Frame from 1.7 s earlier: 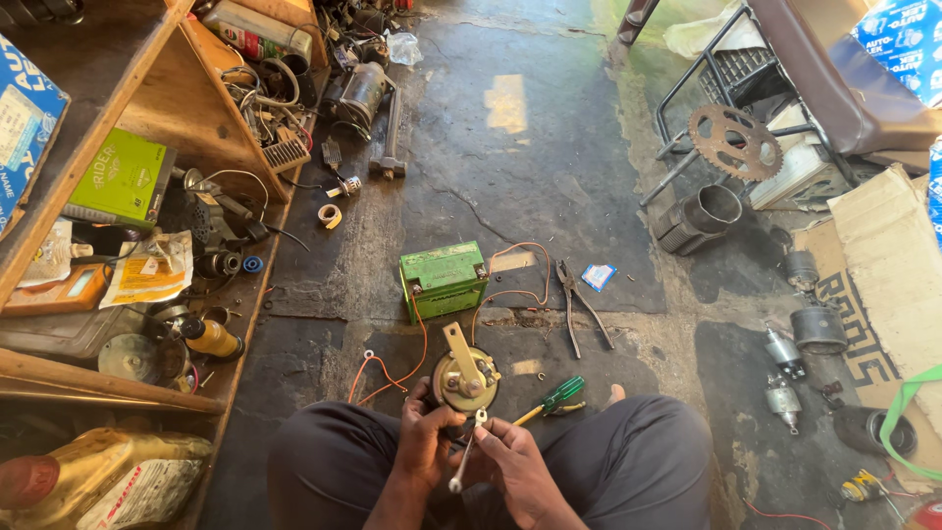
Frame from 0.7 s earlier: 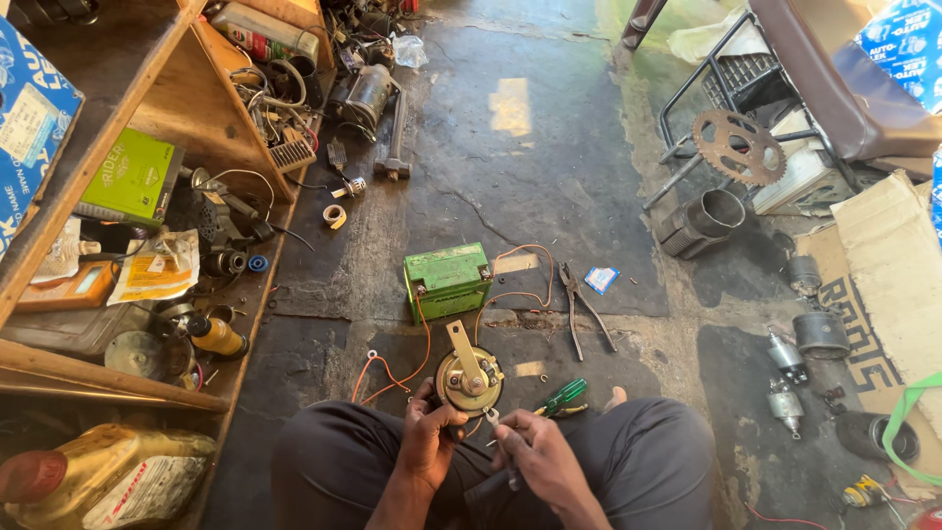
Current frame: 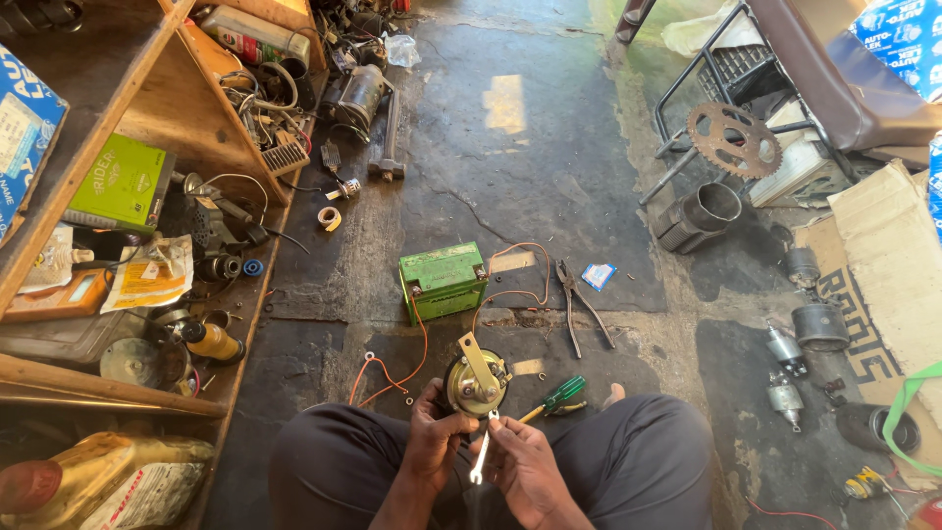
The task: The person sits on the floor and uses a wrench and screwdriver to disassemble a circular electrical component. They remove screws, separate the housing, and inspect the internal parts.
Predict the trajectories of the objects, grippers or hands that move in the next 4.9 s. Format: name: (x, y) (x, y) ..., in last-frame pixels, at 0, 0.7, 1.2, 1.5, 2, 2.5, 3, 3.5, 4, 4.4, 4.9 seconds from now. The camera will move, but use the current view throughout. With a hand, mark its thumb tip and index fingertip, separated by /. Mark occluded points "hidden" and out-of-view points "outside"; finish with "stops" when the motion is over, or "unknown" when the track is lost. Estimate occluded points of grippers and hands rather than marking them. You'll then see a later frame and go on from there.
round brass and black horn with bracket: (477, 383) (467, 377) (469, 379) (467, 381) (479, 386) (475, 382) (471, 379) (536, 447) (461, 385) stops
small silver wrench: (484, 448) (497, 446) (478, 447) (499, 429) (522, 411) (521, 407) (517, 412) (511, 412) (507, 413) (517, 364) (517, 358)
left hand: (471, 420)/(459, 392) (462, 413)/(451, 390) (467, 417)/(454, 396) (460, 415)/(452, 389) (465, 416)/(462, 388) (464, 414)/(458, 392) (463, 411)/(457, 390) (514, 439)/(523, 441) (463, 414)/(448, 387) (456, 403)/(442, 379) (458, 404)/(449, 375)
right hand: (495, 421)/(482, 429) (497, 421)/(489, 427) (493, 419)/(478, 427) (494, 417)/(486, 423) (488, 419)/(516, 413) (489, 412)/(516, 399) (500, 411)/(507, 405) (518, 401)/(504, 400) (510, 379)/(502, 391) (504, 369)/(505, 380) (507, 367)/(508, 372)

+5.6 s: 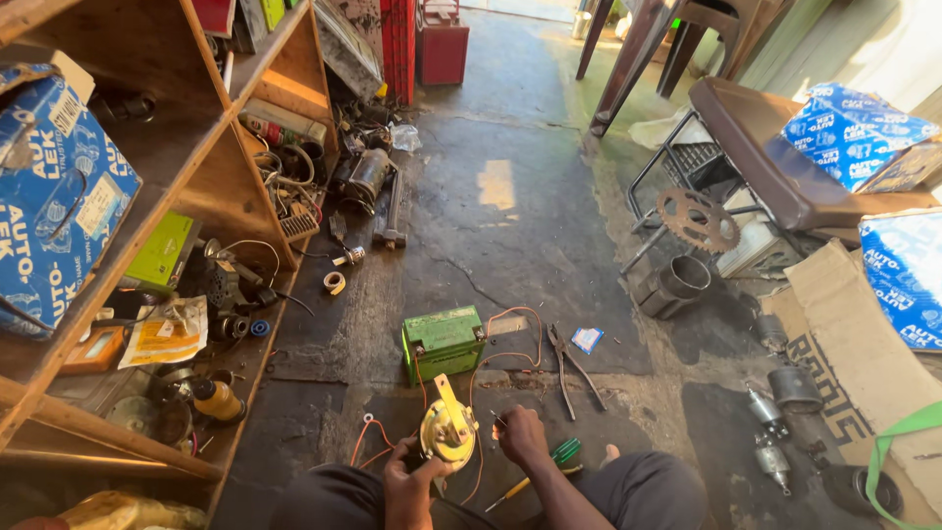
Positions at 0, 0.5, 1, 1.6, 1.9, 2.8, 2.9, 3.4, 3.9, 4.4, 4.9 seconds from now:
round brass and black horn with bracket: (447, 434) (440, 429) (447, 417) (486, 458) (475, 445) (455, 443) (458, 450) (453, 451) (454, 449) (445, 445) (447, 445)
small silver wrench: (500, 423) (513, 399) (497, 413) (527, 422) (550, 402) (498, 489) (496, 496) (484, 507) (497, 493) (486, 491) (479, 496)
left hand: (444, 461)/(435, 437) (435, 458)/(423, 434) (442, 450)/(435, 417) (461, 469)/(477, 444) (455, 458)/(463, 432) (435, 445)/(434, 406) (441, 449)/(440, 407) (440, 435)/(442, 420) (440, 429)/(445, 418) (426, 429)/(432, 413) (429, 428)/(435, 414)
right hand: (501, 427)/(497, 426) (501, 403)/(496, 409) (479, 420)/(470, 401) (503, 423)/(496, 420) (539, 409)/(536, 393) (496, 484)/(482, 503) (495, 490)/(481, 506) (480, 506)/(481, 512) (499, 492)/(499, 516) (485, 483)/(476, 514) (474, 488)/(467, 503)

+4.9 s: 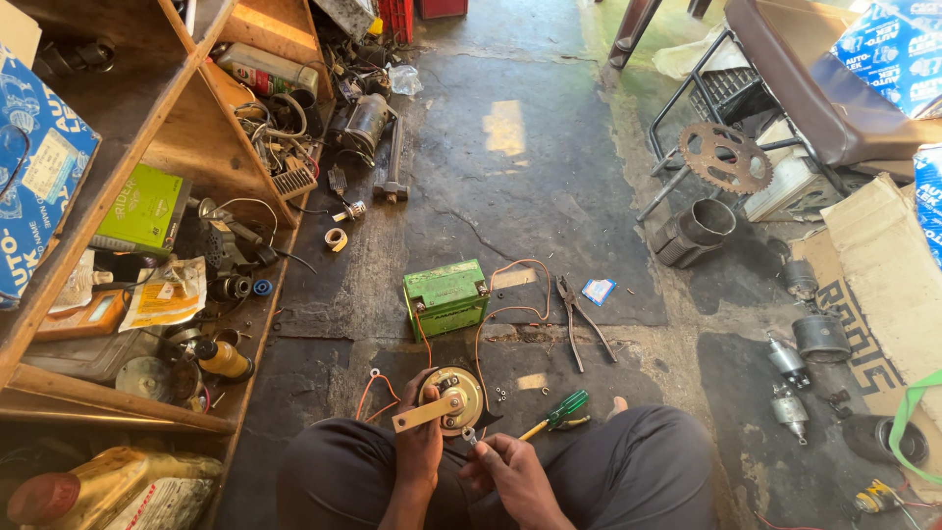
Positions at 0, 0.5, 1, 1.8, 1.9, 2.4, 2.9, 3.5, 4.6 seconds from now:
round brass and black horn with bracket: (450, 400) (463, 409) (456, 399) (458, 399) (460, 398) (458, 403) (462, 402) (471, 422) (456, 402)
small silver wrench: (483, 449) (493, 457) (496, 448) (494, 465) (496, 462) (499, 463) (489, 468) (527, 425) (501, 443)
left hand: (431, 385)/(438, 371) (452, 393)/(457, 380) (432, 381)/(442, 370) (430, 386)/(445, 366) (430, 387)/(445, 367) (452, 398)/(446, 372) (459, 401)/(452, 372) (477, 420)/(466, 374) (459, 399)/(453, 375)
right hand: (478, 442)/(472, 455) (492, 457)/(491, 464) (491, 451)/(488, 462) (489, 442)/(482, 446) (492, 439)/(483, 443) (490, 440)/(481, 443) (480, 447)/(475, 451) (523, 427)/(518, 424) (498, 440)/(498, 441)

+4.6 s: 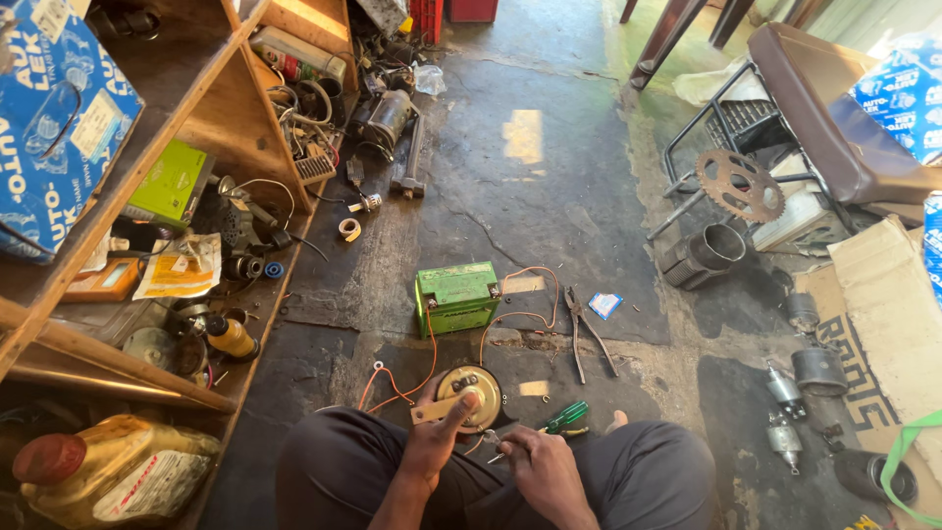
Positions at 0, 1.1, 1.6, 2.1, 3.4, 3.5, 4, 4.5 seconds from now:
small silver wrench: (508, 445) (514, 428) (500, 446) (486, 466) (484, 460) (499, 434) stops
right hand: (505, 442)/(505, 443) (519, 432)/(514, 429) (495, 446)/(494, 448) (482, 447)/(484, 448) (483, 443)/(475, 438) (500, 432)/(496, 426) (495, 441)/(492, 437) (498, 436)/(496, 430)

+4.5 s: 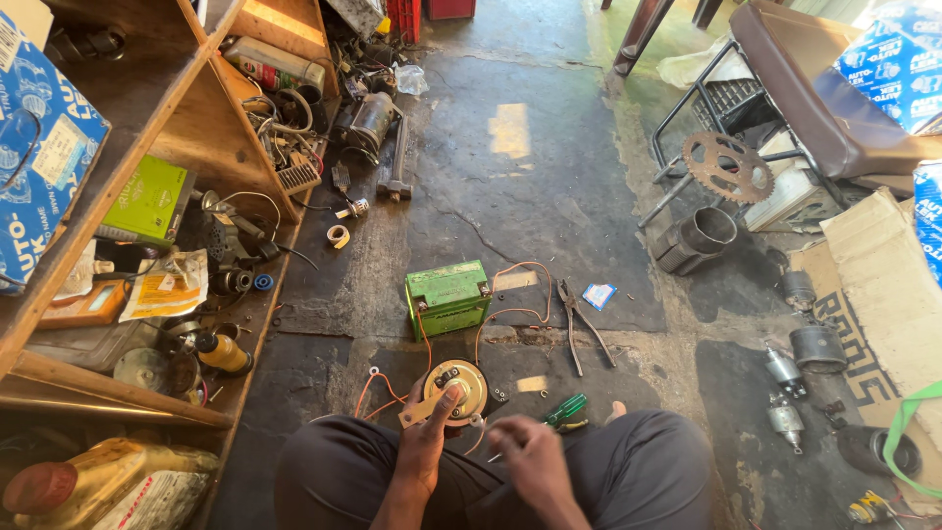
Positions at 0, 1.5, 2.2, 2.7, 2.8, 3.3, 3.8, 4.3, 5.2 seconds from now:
small silver wrench: (493, 433) (500, 424) (495, 425) (485, 433) (484, 433) (502, 422) (479, 451) (488, 433) (518, 419)
right hand: (495, 433)/(492, 427) (503, 425)/(502, 420) (499, 427)/(497, 420) (488, 434)/(484, 430) (485, 436)/(482, 432) (506, 424)/(501, 419) (479, 440)/(478, 432) (490, 434)/(488, 425) (491, 424)/(508, 416)

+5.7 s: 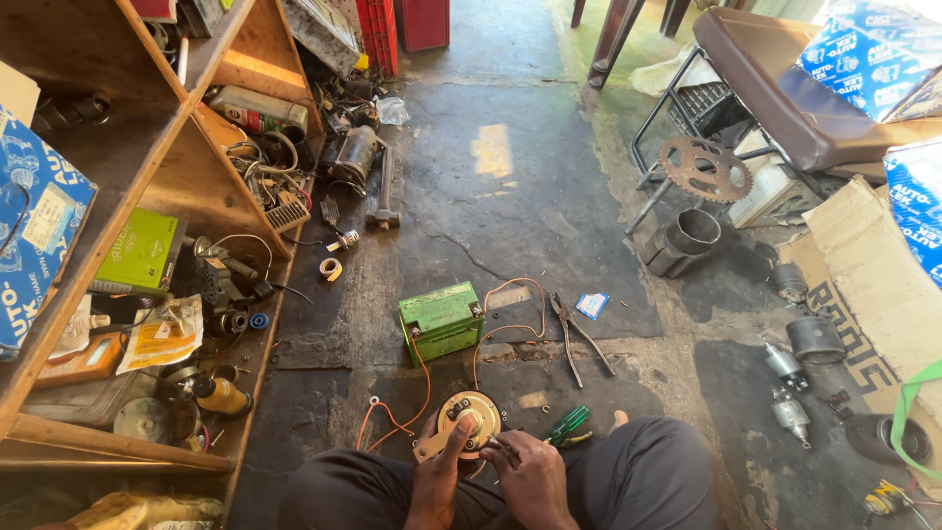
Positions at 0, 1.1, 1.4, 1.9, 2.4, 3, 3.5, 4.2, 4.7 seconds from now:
round brass and black horn with bracket: (468, 424) (468, 423) (468, 421) (466, 423) (470, 423) (467, 422) (464, 417) (512, 447) (536, 456)
small silver wrench: (503, 449) (510, 446) (504, 448) (510, 445) (514, 442) (514, 440) (544, 436) hidden hidden
left hand: (465, 419)/(466, 409) (462, 419)/(466, 409) (464, 418)/(464, 409) (460, 419)/(462, 409) (464, 419)/(464, 410) (464, 421)/(463, 410) (481, 436)/(446, 399) (528, 482)/(514, 438) (534, 490)/(543, 475)
right hand: (482, 451)/(494, 439) (482, 451)/(505, 434) (481, 453)/(496, 440) (488, 446)/(497, 436) (483, 447)/(502, 436) (496, 439)/(502, 430) (542, 425)/(532, 422) (531, 426)/(513, 428) (537, 428)/(502, 423)

